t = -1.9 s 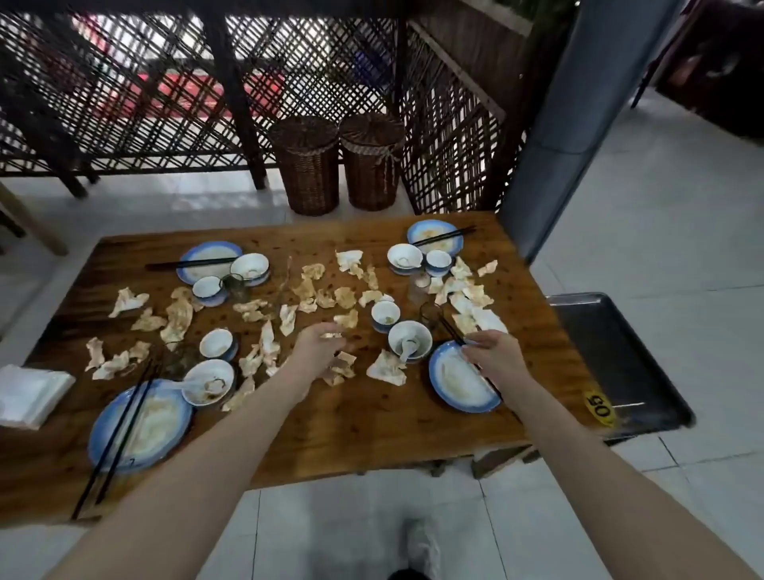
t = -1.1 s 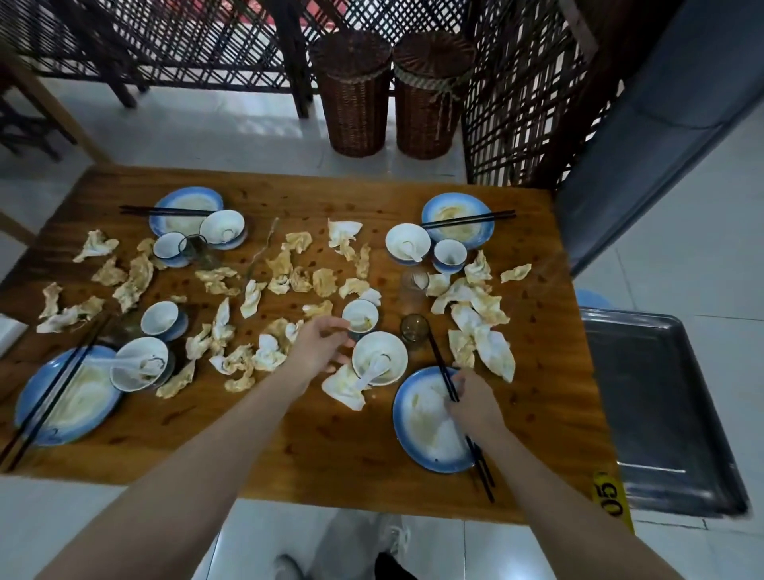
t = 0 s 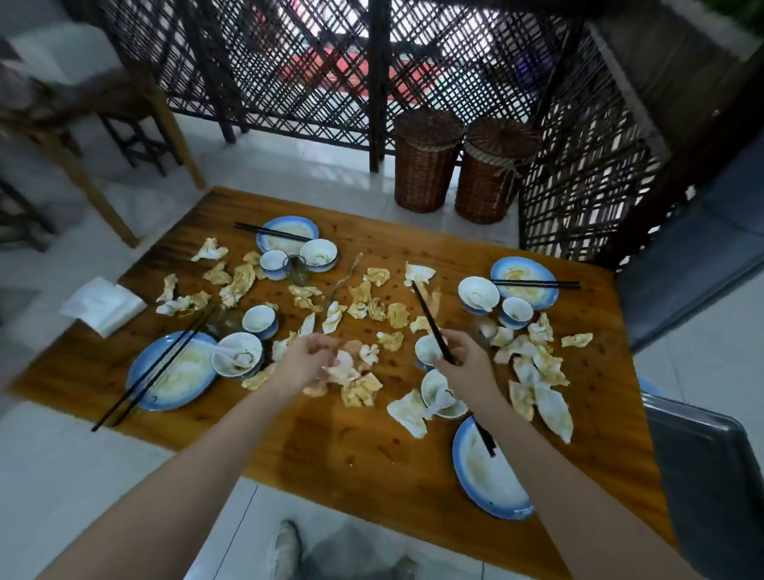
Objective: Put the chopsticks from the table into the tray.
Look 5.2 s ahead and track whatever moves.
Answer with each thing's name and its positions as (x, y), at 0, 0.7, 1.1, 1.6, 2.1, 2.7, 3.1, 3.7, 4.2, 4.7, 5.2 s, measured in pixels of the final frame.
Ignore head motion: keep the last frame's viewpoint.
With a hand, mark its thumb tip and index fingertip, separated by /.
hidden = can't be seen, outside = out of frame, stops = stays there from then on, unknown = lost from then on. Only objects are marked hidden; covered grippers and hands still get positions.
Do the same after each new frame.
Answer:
pair of black chopsticks: (452, 366) (264, 324) (254, 321) (274, 319) (300, 308) (444, 294) (536, 295) (533, 281) (526, 282) (514, 240) (430, 259)
pair of black chopsticks: (156, 368) (169, 360) (180, 374) (184, 363) (189, 318) (317, 295) (374, 302) (378, 287) (388, 295) (386, 276) (323, 276)
pair of black chopsticks: (534, 283) (534, 283) (534, 283) (534, 283) (534, 283) (534, 283) (534, 283) (534, 283) (521, 287) (511, 253) (430, 268)
left hand: (330, 349)/(338, 346) (157, 358)/(161, 352) (168, 360)/(166, 339) (170, 338)/(176, 324) (179, 279)/(186, 268) (325, 255)/(328, 260) (396, 272)/(397, 282) (412, 242)/(398, 260) (423, 267)/(420, 267) (406, 250)/(413, 242) (339, 242)/(346, 242)
right hand: (435, 359)/(437, 334) (258, 322)/(251, 298) (244, 318)/(248, 298) (267, 313)/(271, 297) (291, 303)/(295, 285) (434, 299)/(440, 284) (524, 292)/(531, 278) (518, 283)/(519, 277) (512, 278)/(512, 278) (506, 232)/(505, 245) (424, 233)/(410, 242)

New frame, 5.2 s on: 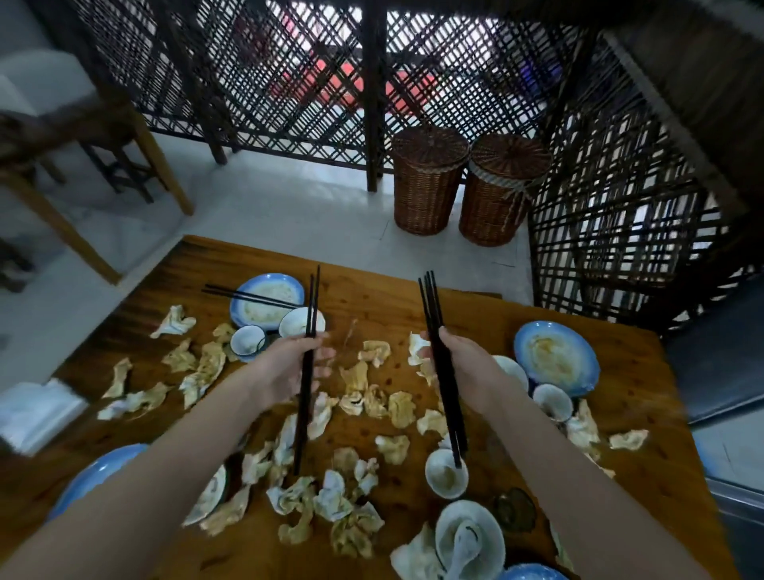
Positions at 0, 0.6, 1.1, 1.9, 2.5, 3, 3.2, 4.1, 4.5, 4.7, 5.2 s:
pair of black chopsticks: (443, 366) (319, 349) (327, 346) (353, 361) (470, 510) outside outside outside outside outside outside
pair of black chopsticks: (307, 368) (195, 317) (256, 298) (256, 273) (319, 365) (530, 562) outside outside outside outside outside
pair of black chopsticks: (443, 366) (315, 348) (323, 344) (350, 359) (469, 512) outside outside outside outside outside outside
pair of black chopsticks: (251, 297) (251, 297) (251, 299) (252, 274) (317, 366) (532, 568) outside outside outside outside outside
left hand: (323, 343)/(333, 339) (209, 300)/(216, 300) (254, 303)/(260, 293) (258, 261)/(248, 271) (329, 343)/(333, 362) (584, 574)/outside outside outside outside outside outside
right hand: (435, 329)/(417, 339) (295, 315)/(289, 323) (301, 307)/(302, 310) (325, 319)/(326, 322) (452, 467)/(445, 470) outside outside outside outside outside outside

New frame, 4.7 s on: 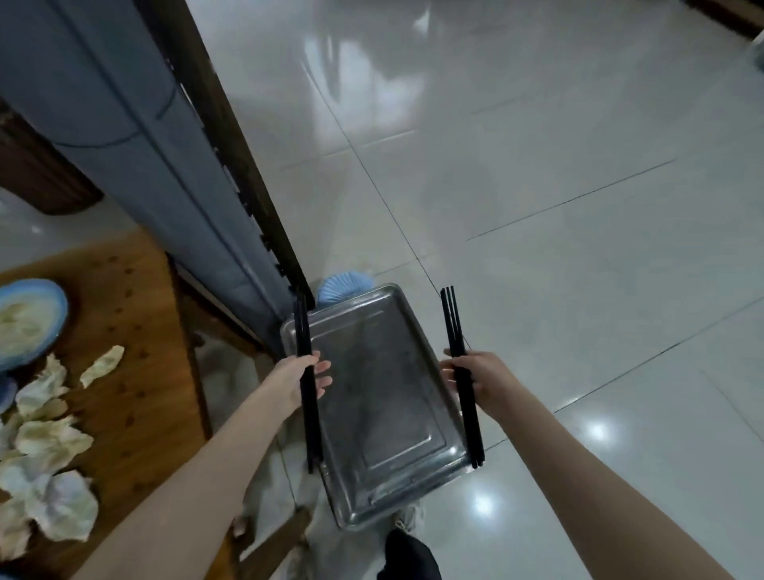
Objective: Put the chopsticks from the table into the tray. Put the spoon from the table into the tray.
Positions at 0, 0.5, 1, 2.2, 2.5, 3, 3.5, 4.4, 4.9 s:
pair of black chopsticks: (462, 377) (489, 367) (489, 367) (420, 370) stops
pair of black chopsticks: (308, 383) (383, 380) (410, 372) (398, 380) stops
pair of black chopsticks: (462, 377) (489, 367) (489, 367) (420, 370) stops
pair of black chopsticks: (308, 383) (383, 380) (410, 373) stops
left hand: (314, 362)/(319, 358) (389, 361)/(390, 362) (409, 355)/(420, 360) (318, 358)/(325, 357) (299, 349)/(308, 347) (131, 388)/(155, 372) outside outside outside
right hand: (447, 367)/(444, 358) (474, 353)/(470, 346) (477, 352)/(470, 346) (434, 377)/(427, 362) (437, 364)/(427, 353) (369, 327)/(365, 318) (88, 499)/(101, 454) outside outside

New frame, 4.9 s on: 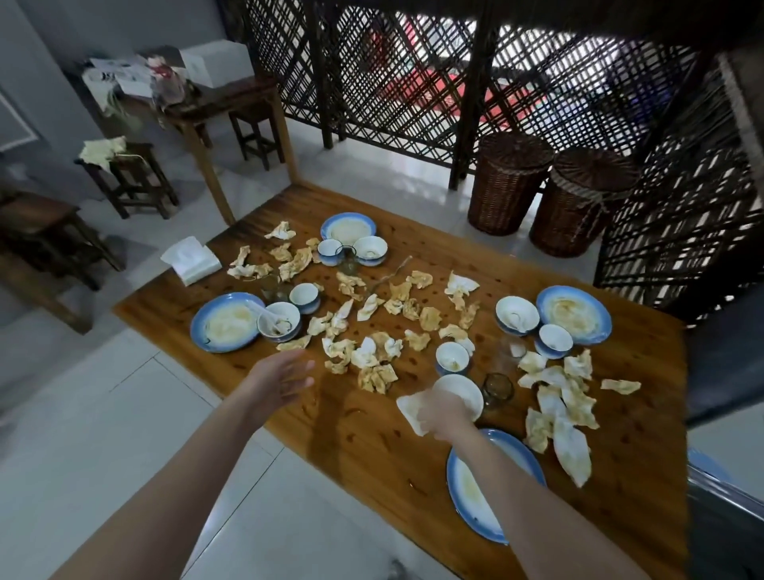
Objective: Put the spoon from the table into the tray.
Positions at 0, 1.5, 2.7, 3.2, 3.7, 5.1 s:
white ceramic spoon: hidden (346, 291) (531, 454) outside outside outside
white ceramic spoon: (270, 317) (271, 318) (425, 371) (619, 522) outside outside
left hand: (299, 352)/(309, 355) (253, 306)/(259, 299) (399, 388)/(407, 380) (594, 558)/(603, 545) outside outside
right hand: (426, 402)/(424, 398) (327, 307)/(344, 298) (498, 473)/(520, 459) outside outside outside

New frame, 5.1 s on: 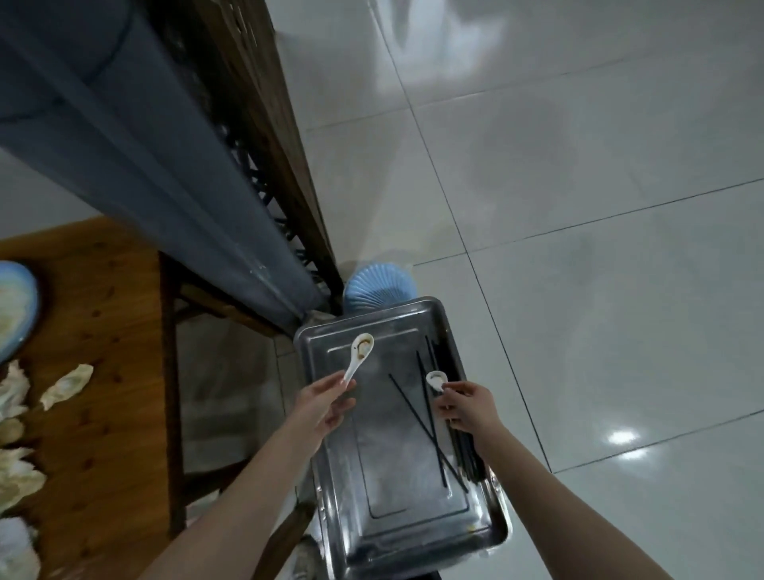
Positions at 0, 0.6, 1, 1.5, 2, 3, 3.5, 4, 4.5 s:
white ceramic spoon: (438, 381) (446, 392) (442, 397) stops
white ceramic spoon: (358, 355) (376, 368) (407, 377) (437, 386) stops
left hand: (349, 385)/(351, 376) (373, 394)/(374, 385) (407, 401)/(406, 393) (439, 414)/(438, 407) (382, 436)/(380, 420) outside outside outside outside
right hand: (445, 393)/(442, 390) (467, 415)/(462, 413) (476, 428)/(468, 422) (527, 449)/(521, 441) (520, 452)/(513, 442) outside outside outside outside

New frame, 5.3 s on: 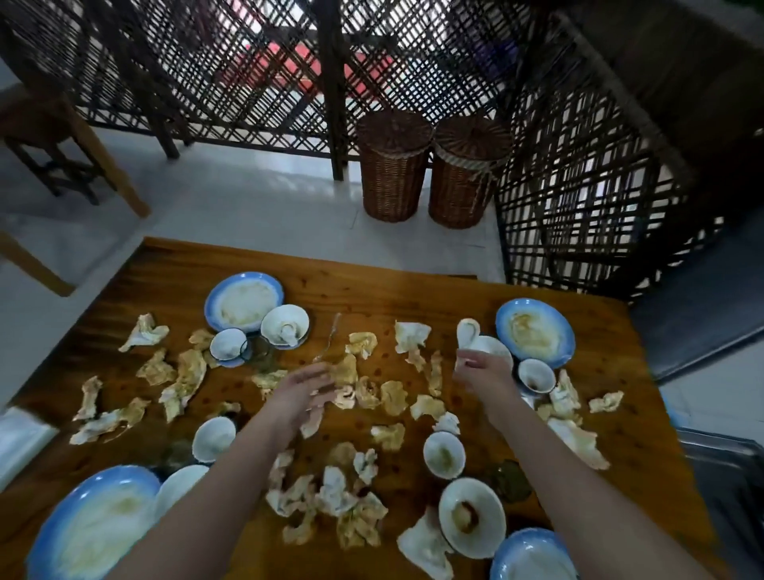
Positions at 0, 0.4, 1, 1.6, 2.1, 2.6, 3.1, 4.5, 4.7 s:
white ceramic spoon: (466, 337) (375, 337) (399, 351) (479, 399) outside outside outside outside outside
white ceramic spoon: (289, 334) (289, 334) (286, 328) (376, 357) (591, 518) outside outside outside outside
left hand: (328, 381)/(331, 368) (279, 373)/(280, 356) (299, 344)/(302, 332) (390, 384)/(385, 365) (621, 578)/(593, 526) outside outside outside outside
right hand: (458, 367)/(455, 353) (374, 359)/(374, 351) (404, 382)/(401, 369) (472, 431)/(469, 413) outside outside outside outside outside

